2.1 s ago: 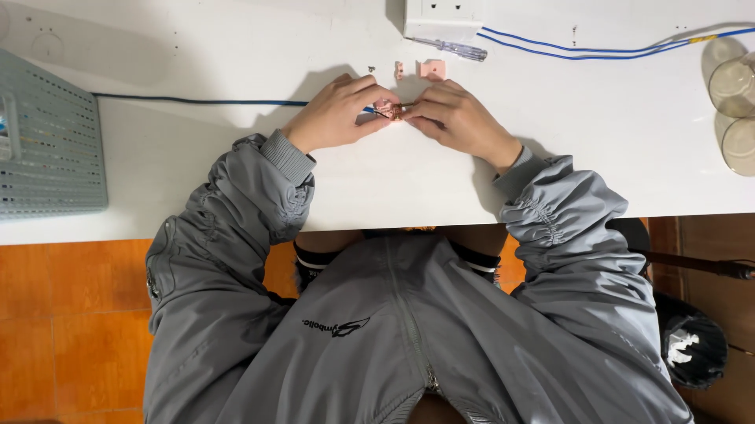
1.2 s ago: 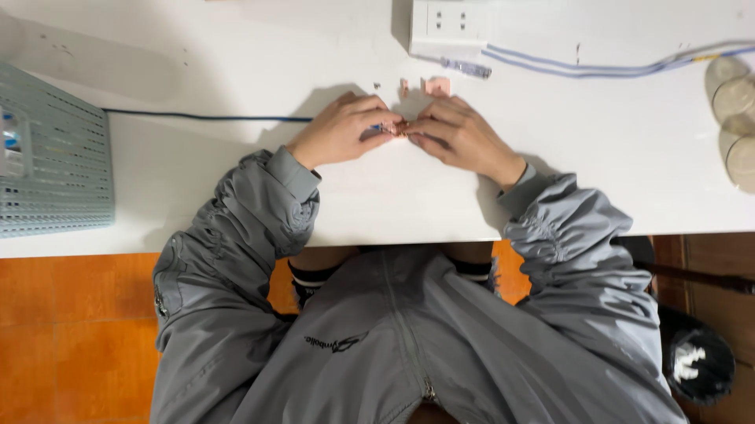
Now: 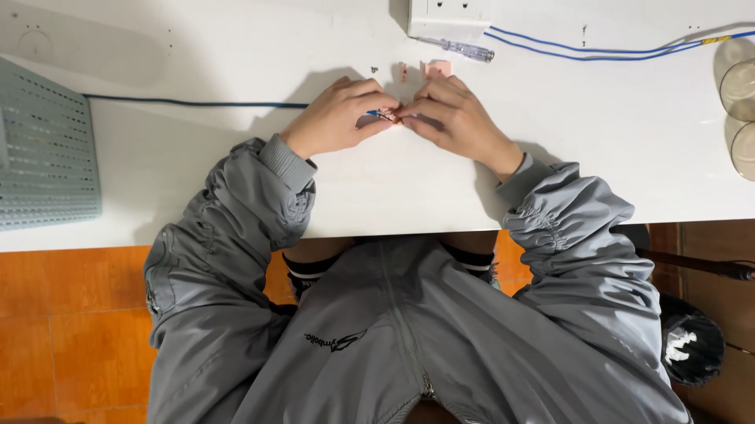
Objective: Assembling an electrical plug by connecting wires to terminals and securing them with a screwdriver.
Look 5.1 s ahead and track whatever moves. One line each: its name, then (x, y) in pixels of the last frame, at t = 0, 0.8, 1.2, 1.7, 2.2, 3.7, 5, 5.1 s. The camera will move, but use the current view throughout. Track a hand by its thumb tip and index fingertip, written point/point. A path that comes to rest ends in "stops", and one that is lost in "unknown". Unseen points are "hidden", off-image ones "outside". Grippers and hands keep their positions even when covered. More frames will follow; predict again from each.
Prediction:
clear-handled tester screwdriver: (465, 49) (465, 49) (465, 49) (465, 49) (465, 49) (475, 39) (428, 77) (423, 87)
left hand: (391, 125)/(398, 111) (392, 129)/(402, 91) (390, 129)/(403, 91) (390, 130)/(400, 90) (392, 129)/(401, 91) (408, 121)/(406, 107) (405, 128)/(390, 115) (405, 128)/(396, 115)
right hand: (404, 122)/(400, 111) (399, 126)/(405, 114) (398, 128)/(406, 113) (400, 125)/(404, 116) (404, 126)/(409, 118) (474, 46)/(483, 32) (416, 88)/(430, 49) (411, 99)/(414, 76)

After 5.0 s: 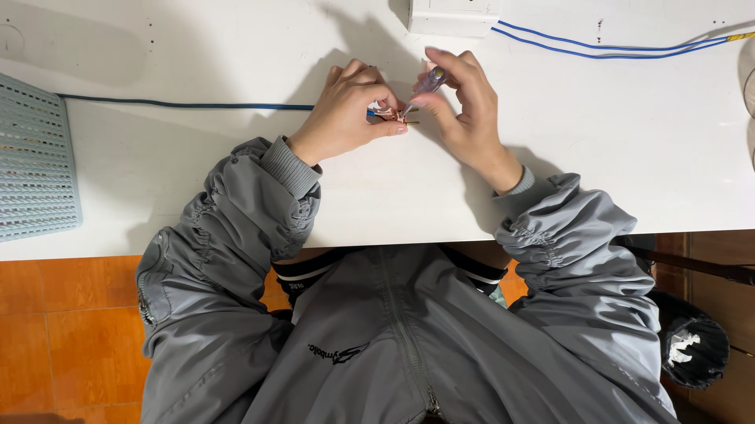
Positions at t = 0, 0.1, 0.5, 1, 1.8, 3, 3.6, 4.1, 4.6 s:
pink two-pin plug body with blue cable: (396, 115) (395, 116) (397, 117) (395, 116) (395, 117) (393, 121) (400, 110) (397, 82) (398, 82)
pink plug cover: (425, 68) (425, 68) (425, 68) (425, 68) (425, 68) (397, 118) (403, 108) (398, 79) (398, 80)
clear-handled tester screwdriver: (429, 82) (424, 93) (420, 95) (427, 98) (474, 52) (422, 111) (428, 107) (430, 81) (429, 85)
left hand: (404, 134)/(389, 119) (405, 133)/(394, 119) (404, 132)/(392, 114) (404, 133)/(389, 117) (364, 65)/(361, 70) (397, 117)/(393, 116) (399, 103)/(395, 86) (379, 69)/(393, 75) (380, 69)/(391, 80)
right hand: (415, 94)/(432, 52) (410, 106)/(414, 81) (425, 99)/(408, 65) (412, 105)/(415, 79) (449, 71)/(472, 11) (395, 132)/(398, 111) (396, 113)/(408, 95) (395, 91)/(403, 69) (391, 92)/(404, 66)

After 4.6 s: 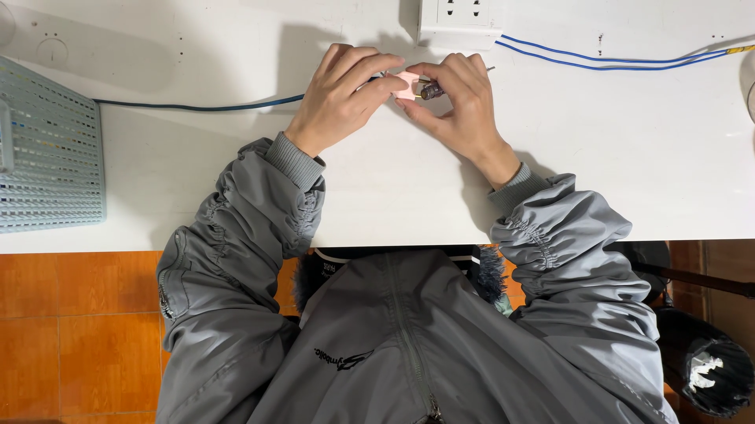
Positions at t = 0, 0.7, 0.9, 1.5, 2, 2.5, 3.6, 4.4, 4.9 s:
pink two-pin plug body with blue cable: (405, 87) (406, 90) (407, 90) (407, 91) (406, 90) (408, 87) (386, 45) (394, 55) (375, 35)
pink plug cover: (405, 85) (407, 87) (407, 87) (408, 87) (408, 88) (409, 86) (390, 45) (397, 55) (375, 37)
clear-handled tester screwdriver: (434, 90) (437, 92) (436, 92) (435, 94) (437, 94) (437, 91) (418, 65) (426, 70) (496, 50)
left hand: (388, 75)/(398, 85) (401, 83)/(399, 86) (392, 79)/(401, 86) (393, 75)/(398, 84) (386, 73)/(388, 80) (398, 83)/(401, 79) (388, 65)/(390, 50) (387, 61)/(394, 65) (360, 43)/(374, 33)
right hand: (398, 97)/(411, 73) (400, 98)/(415, 74) (401, 99)/(414, 74) (400, 101)/(415, 76) (402, 100)/(415, 77) (399, 105)/(414, 71) (411, 59)/(403, 53) (396, 67)/(405, 59) (483, 48)/(483, 34)

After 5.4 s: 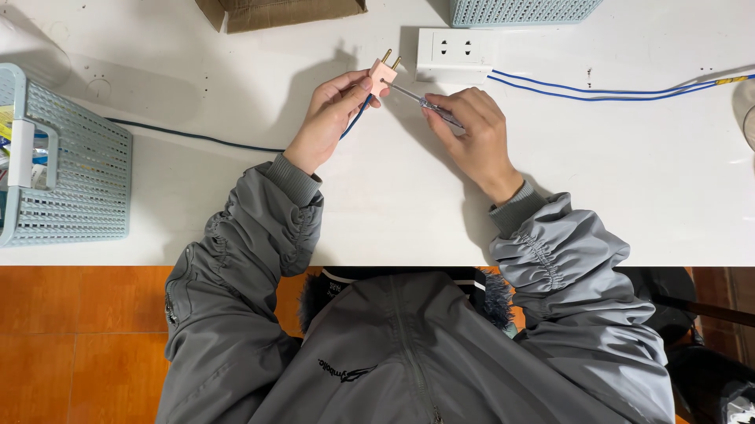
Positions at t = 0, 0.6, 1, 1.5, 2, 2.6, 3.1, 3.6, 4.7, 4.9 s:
pink two-pin plug body with blue cable: (382, 77) (388, 78) (392, 83) (391, 84) (390, 82) (387, 80) (389, 84) (384, 82) stops
clear-handled tester screwdriver: (434, 108) (429, 99) (428, 100) (426, 101) (433, 103) (433, 105) (437, 108) (423, 107) (466, 114) (466, 114)
left hand: (369, 84)/(382, 75) (381, 93)/(378, 88) (386, 99)/(380, 94) (385, 100)/(380, 95) (384, 98)/(378, 93) (382, 95)/(375, 92) (384, 98)/(376, 94) (380, 96)/(375, 94) (371, 98)/(371, 95) (369, 94)/(371, 90)
right hand: (427, 111)/(429, 101) (430, 108)/(435, 97) (438, 101)/(433, 101) (435, 101)/(428, 98) (423, 115)/(441, 98) (427, 108)/(433, 100) (428, 112)/(435, 105) (423, 113)/(428, 115) (444, 80)/(461, 30) (445, 80)/(466, 22)

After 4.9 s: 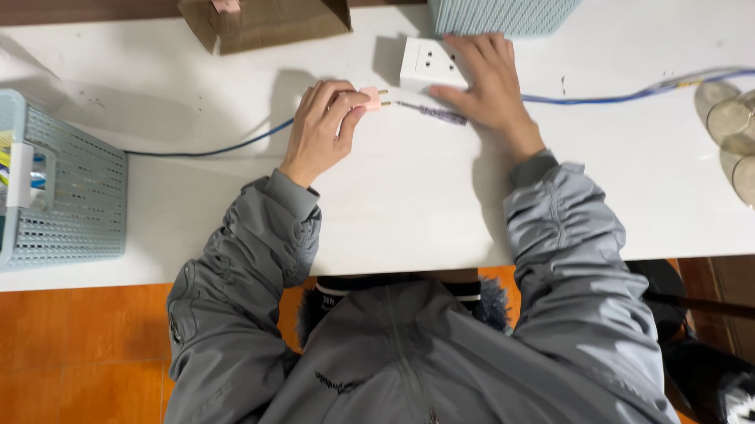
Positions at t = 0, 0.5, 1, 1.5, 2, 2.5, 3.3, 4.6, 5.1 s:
pink two-pin plug body with blue cable: (369, 99) (362, 125) (372, 131) (382, 137) (379, 145) stops
pink plug cover: (369, 99) (362, 125) (372, 131) (382, 137) (379, 145) stops
white socket box with blue wires: (435, 66) (395, 138) (396, 149) (392, 155) stops
left hand: (358, 105)/(361, 102) (343, 116)/(361, 130) (388, 139)/(389, 134) (384, 149)/(373, 127) outside/(512, 416) outside outside/(481, 404) outside outside
right hand: (429, 91)/(445, 38) (391, 163)/(393, 110) (388, 173)/(389, 113) (388, 172)/(383, 135) (393, 177)/(379, 132) stops

